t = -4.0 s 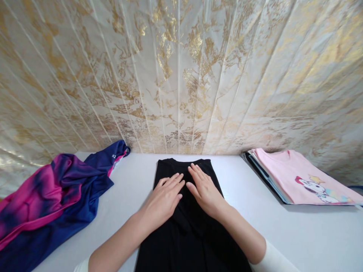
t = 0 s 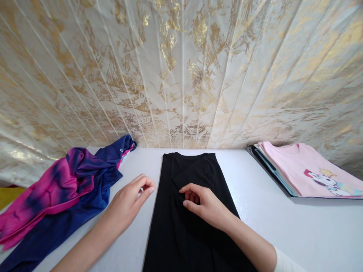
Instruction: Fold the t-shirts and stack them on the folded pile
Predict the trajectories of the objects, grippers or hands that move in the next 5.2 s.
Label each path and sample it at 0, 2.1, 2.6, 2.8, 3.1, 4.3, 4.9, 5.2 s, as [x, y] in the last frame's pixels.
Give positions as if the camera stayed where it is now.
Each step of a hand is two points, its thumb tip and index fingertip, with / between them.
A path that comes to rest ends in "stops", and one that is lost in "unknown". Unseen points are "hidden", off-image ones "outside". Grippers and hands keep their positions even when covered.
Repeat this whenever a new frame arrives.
black t-shirt: [192, 212] [192, 212] [193, 210] [192, 211] [194, 210] [195, 204] stops
left hand: [156, 189]/[154, 196] [174, 250]/[187, 236] [168, 220]/[180, 213] [168, 219]/[181, 208] [172, 211]/[181, 213] [213, 240]/[218, 205] [213, 205]/[213, 185] [215, 211]/[214, 188]
right hand: [186, 205]/[180, 196] [186, 203]/[187, 206] [188, 209]/[178, 205] [185, 213]/[177, 205] [202, 189]/[196, 184] [198, 177]/[199, 163] [221, 163]/[215, 153] [214, 164]/[208, 158]

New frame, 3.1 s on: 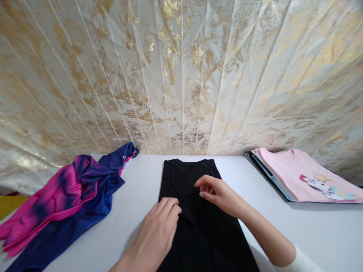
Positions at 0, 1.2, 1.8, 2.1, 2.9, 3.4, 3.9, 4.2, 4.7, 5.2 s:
black t-shirt: [194, 215] [195, 209] [195, 208] [194, 207] [193, 203] [194, 206] [191, 211] [194, 215] [194, 215] [195, 205]
left hand: [173, 216]/[182, 218] [214, 245]/[217, 210] [212, 209]/[213, 190] [215, 216]/[213, 193] [187, 184]/[178, 168] [187, 185]/[179, 168] [184, 182]/[179, 167] [179, 187]/[189, 180] [179, 237]/[189, 213] [219, 222]/[221, 200]
right hand: [201, 194]/[196, 189] [198, 183]/[199, 169] [219, 168]/[214, 159] [213, 170]/[207, 164] [199, 178]/[199, 167] [200, 184]/[200, 171] [197, 198]/[197, 180] [201, 194]/[196, 183] [206, 219]/[191, 203] [220, 167]/[212, 161]

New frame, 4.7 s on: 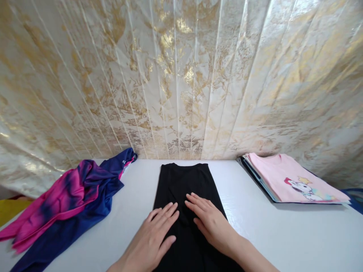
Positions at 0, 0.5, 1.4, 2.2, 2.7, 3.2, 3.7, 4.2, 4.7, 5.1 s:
black t-shirt: [187, 215] [190, 207] [188, 205] stops
left hand: [173, 235]/[182, 212] [208, 220]/[211, 201] [207, 206]/[208, 189] [192, 172]/[194, 174] [187, 165]/[188, 167] [192, 170]/[193, 172] [189, 167]/[191, 170] [181, 159]/[182, 161] [175, 161]/[175, 164] [178, 173]/[180, 175]
right hand: [198, 218]/[184, 204] [213, 171]/[206, 166] [206, 164]/[204, 162] [195, 203]/[186, 206] stops

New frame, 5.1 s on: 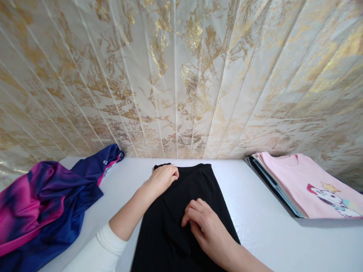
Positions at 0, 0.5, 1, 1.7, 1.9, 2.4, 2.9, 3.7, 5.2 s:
black t-shirt: [184, 217] [184, 217] [184, 217] [184, 217] [184, 217] [184, 208] [185, 212] [186, 213] [186, 241]
left hand: [175, 178]/[177, 180] [160, 164]/[161, 166] [163, 176]/[165, 178] [140, 159]/[141, 164] [102, 155]/[103, 161] [224, 216]/[221, 193] [226, 221]/[216, 190] [216, 206]/[208, 181] [159, 236]/[169, 210]
right hand: [197, 222]/[185, 228] [197, 222]/[185, 228] [197, 221]/[185, 228] [196, 224]/[184, 231] [205, 205]/[194, 210] [214, 167]/[206, 166] [208, 163]/[208, 166] [211, 165]/[213, 168] [182, 230]/[170, 224]

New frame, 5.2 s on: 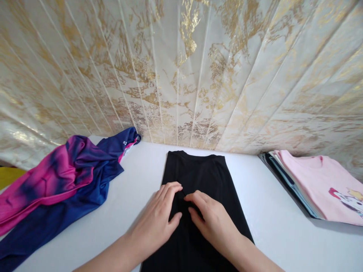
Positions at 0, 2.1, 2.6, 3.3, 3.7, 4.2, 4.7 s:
black t-shirt: [196, 210] [196, 210] [196, 210] [198, 203] [197, 201] [195, 197] [197, 196]
left hand: [173, 210]/[183, 190] [187, 234]/[200, 222] [187, 234]/[197, 211] [173, 153]/[176, 155] [171, 151]/[175, 151] [172, 151]/[177, 150] [223, 200]/[226, 182]

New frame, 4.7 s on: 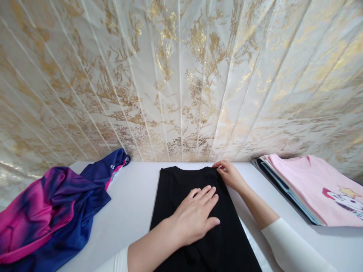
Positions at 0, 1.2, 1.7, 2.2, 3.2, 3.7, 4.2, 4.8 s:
black t-shirt: [194, 219] [196, 221] outside stops
left hand: [221, 221]/[222, 199] [221, 204]/[217, 183] [189, 224]/[193, 202] [190, 247]/[192, 215] outside outside outside outside
right hand: [218, 169]/[213, 168] [215, 169]/[213, 164] [198, 242]/[192, 210] [203, 246]/[193, 215] outside/[182, 252] outside outside unknown

